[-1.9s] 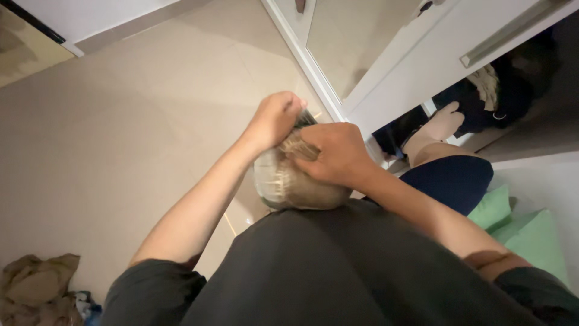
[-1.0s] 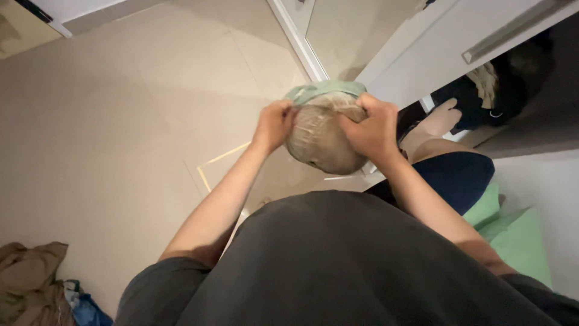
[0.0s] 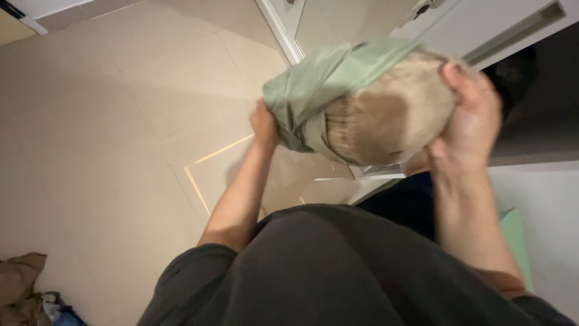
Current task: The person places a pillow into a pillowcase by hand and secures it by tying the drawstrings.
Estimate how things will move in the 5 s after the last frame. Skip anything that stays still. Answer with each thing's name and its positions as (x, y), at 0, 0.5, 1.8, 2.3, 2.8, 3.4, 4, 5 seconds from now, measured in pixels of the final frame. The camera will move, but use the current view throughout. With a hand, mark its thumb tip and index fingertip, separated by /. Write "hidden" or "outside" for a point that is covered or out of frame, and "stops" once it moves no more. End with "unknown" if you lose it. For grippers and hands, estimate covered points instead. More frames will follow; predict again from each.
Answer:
beige bolster pillow: (389, 113) (383, 105) (302, 110) (274, 112) (267, 120) (244, 115) (261, 105) (359, 168)
sage green floral drawstring pillowcase: (317, 91) (296, 83) (286, 75) (283, 165) (293, 150) (266, 110) (300, 143) (361, 133)
left hand: (259, 97)/(270, 101) (198, 86)/(197, 100) (308, 135)/(290, 89) (269, 122)/(249, 97) (270, 142)/(240, 75) (250, 94)/(233, 60) (260, 121)/(242, 73) (344, 183)/(345, 138)
right hand: (446, 68)/(443, 65) (486, 48)/(471, 40) (309, 81)/(327, 101) (302, 109)/(304, 105) (296, 101)/(303, 107) (282, 131)/(276, 137) (301, 125)/(303, 127) (360, 194)/(371, 137)

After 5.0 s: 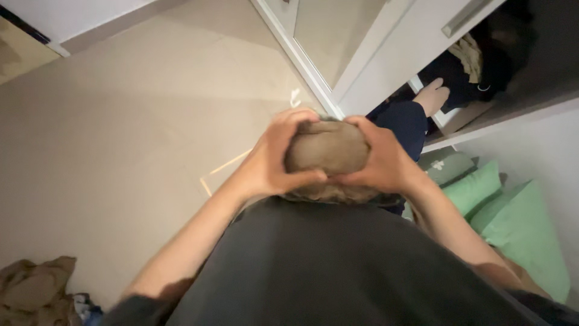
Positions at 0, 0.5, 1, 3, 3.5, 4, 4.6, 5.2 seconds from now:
beige bolster pillow: (327, 154) (338, 117) (310, 161) (319, 162) (304, 167) (304, 180) hidden hidden
sage green floral drawstring pillowcase: (326, 118) (287, 154) (238, 169) (271, 179) (269, 197) (271, 199) (248, 210) (230, 179)
left hand: (312, 169)/(306, 124) (289, 62)/(285, 85) outside/(303, 19) (327, 109)/(350, 112) (310, 132)/(307, 150) (306, 129)/(308, 134) (245, 116)/(251, 127) (204, 69)/(234, 32)
right hand: (334, 181)/(341, 122) (330, 140)/(380, 69) (312, 184)/(331, 94) outside (319, 141)/(304, 92) (316, 136)/(313, 120) (413, 83)/(412, 101) (287, 42)/(264, 39)

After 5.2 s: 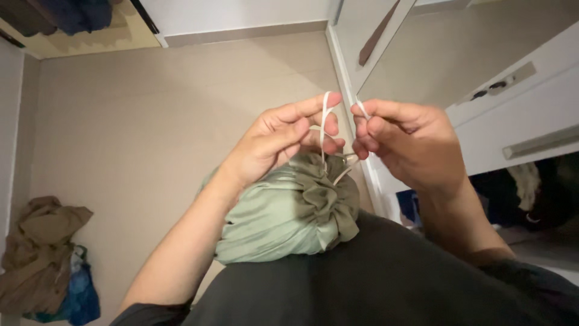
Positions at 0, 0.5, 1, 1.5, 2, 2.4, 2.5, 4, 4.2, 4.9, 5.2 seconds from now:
beige bolster pillow: hidden hidden hidden hidden hidden hidden hidden hidden hidden (86, 220) (297, 10)
sage green floral drawstring pillowcase: (285, 213) (324, 171) (340, 159) (340, 157) (344, 153) (342, 139) (340, 138) (183, 118) (185, 130) (226, 183) (250, 132)
left hand: (306, 121)/(338, 99) (364, 98)/(349, 77) (366, 85)/(356, 67) (374, 81)/(358, 62) (376, 85)/(372, 73) (266, 64)/(275, 100) (273, 65)/(274, 104) (93, 87)/(101, 89) (84, 82)/(100, 83) (162, 116)/(174, 134) (202, 181)/(194, 179)
right hand: (380, 123)/(360, 112) (395, 83)/(389, 82) (380, 77)/(374, 77) (379, 94)/(372, 101) (376, 75)/(367, 89) (464, 55)/(456, 75) (465, 64)/(467, 82) (314, 109)/(310, 113) (312, 115)/(309, 120) (272, 105)/(263, 111) (257, 63)/(249, 69)

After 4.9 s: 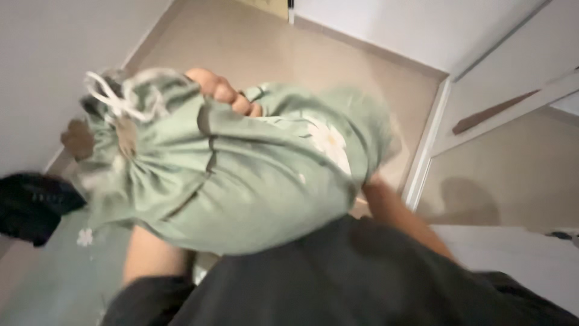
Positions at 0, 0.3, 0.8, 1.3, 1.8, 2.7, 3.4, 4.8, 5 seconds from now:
beige bolster pillow: (127, 136) (419, 54) (275, 143) (297, 133) (375, 166) (347, 140) (342, 134) hidden hidden
sage green floral drawstring pillowcase: (253, 172) (302, 135) (373, 162) (381, 167) (308, 164) (317, 191) (309, 121) (315, 132) (329, 129)
left hand: (234, 91)/(235, 107) (234, 159)/(230, 151) (296, 119)/(305, 126) (314, 101)/(327, 108) (335, 119)/(324, 124) (300, 143)/(305, 152) (313, 101)/(307, 114) (311, 77)/(311, 100) (322, 78)/(333, 95)
right hand: (337, 126)/(326, 125) (348, 80)/(338, 80) (367, 135)/(354, 129) (379, 125)/(375, 122) (382, 140)/(386, 134) (375, 158)/(367, 160) (382, 133)/(369, 132) (306, 136)/(310, 140) (326, 125)/(334, 142)

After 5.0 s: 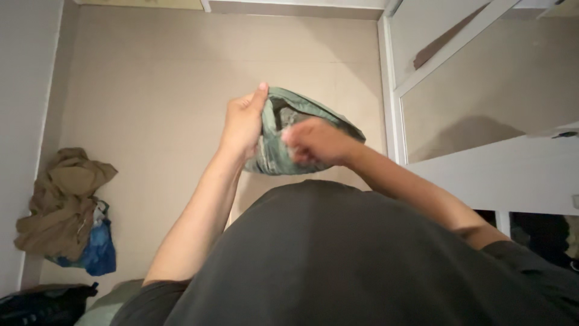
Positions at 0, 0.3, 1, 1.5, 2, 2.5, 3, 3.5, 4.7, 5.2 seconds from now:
sage green floral drawstring pillowcase: (289, 136) (306, 143) (326, 164) (324, 162) (332, 168) (336, 172) (342, 168) (345, 168) (333, 154) (340, 165)
left hand: (261, 86)/(279, 98) (333, 133)/(321, 75) (322, 132)/(323, 139) (306, 132)/(307, 134) (315, 133)/(326, 133) (322, 136)/(328, 125) (339, 138)/(337, 134) (345, 142)/(330, 122) (302, 123)/(279, 143) (313, 142)/(290, 159)
right hand: (285, 134)/(300, 147) outside/(397, 43) (344, 115)/(337, 99) (351, 139)/(360, 146) (350, 120)/(348, 129) (354, 142)/(356, 132) (352, 138)/(349, 133) (358, 148)/(357, 154) (383, 133)/(390, 133) (395, 129)/(398, 141)

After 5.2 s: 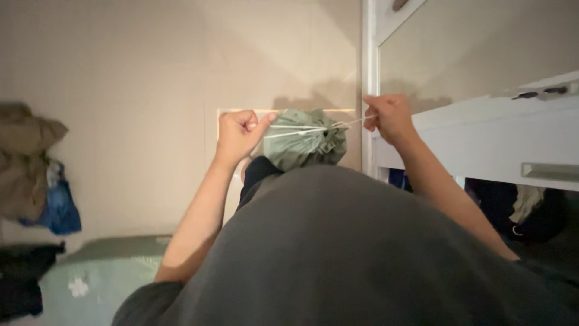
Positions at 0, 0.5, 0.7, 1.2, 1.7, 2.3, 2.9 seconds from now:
sage green floral drawstring pillowcase: (306, 140) (328, 169) (332, 195) outside outside outside outside
left hand: (274, 117)/(248, 136) (315, 167)/(316, 156) (318, 191)/(328, 180) outside outside outside outside
right hand: (369, 98)/(371, 112) (364, 151)/(376, 136) (396, 198)/(385, 206) (366, 275)/(354, 268) outside outside outside

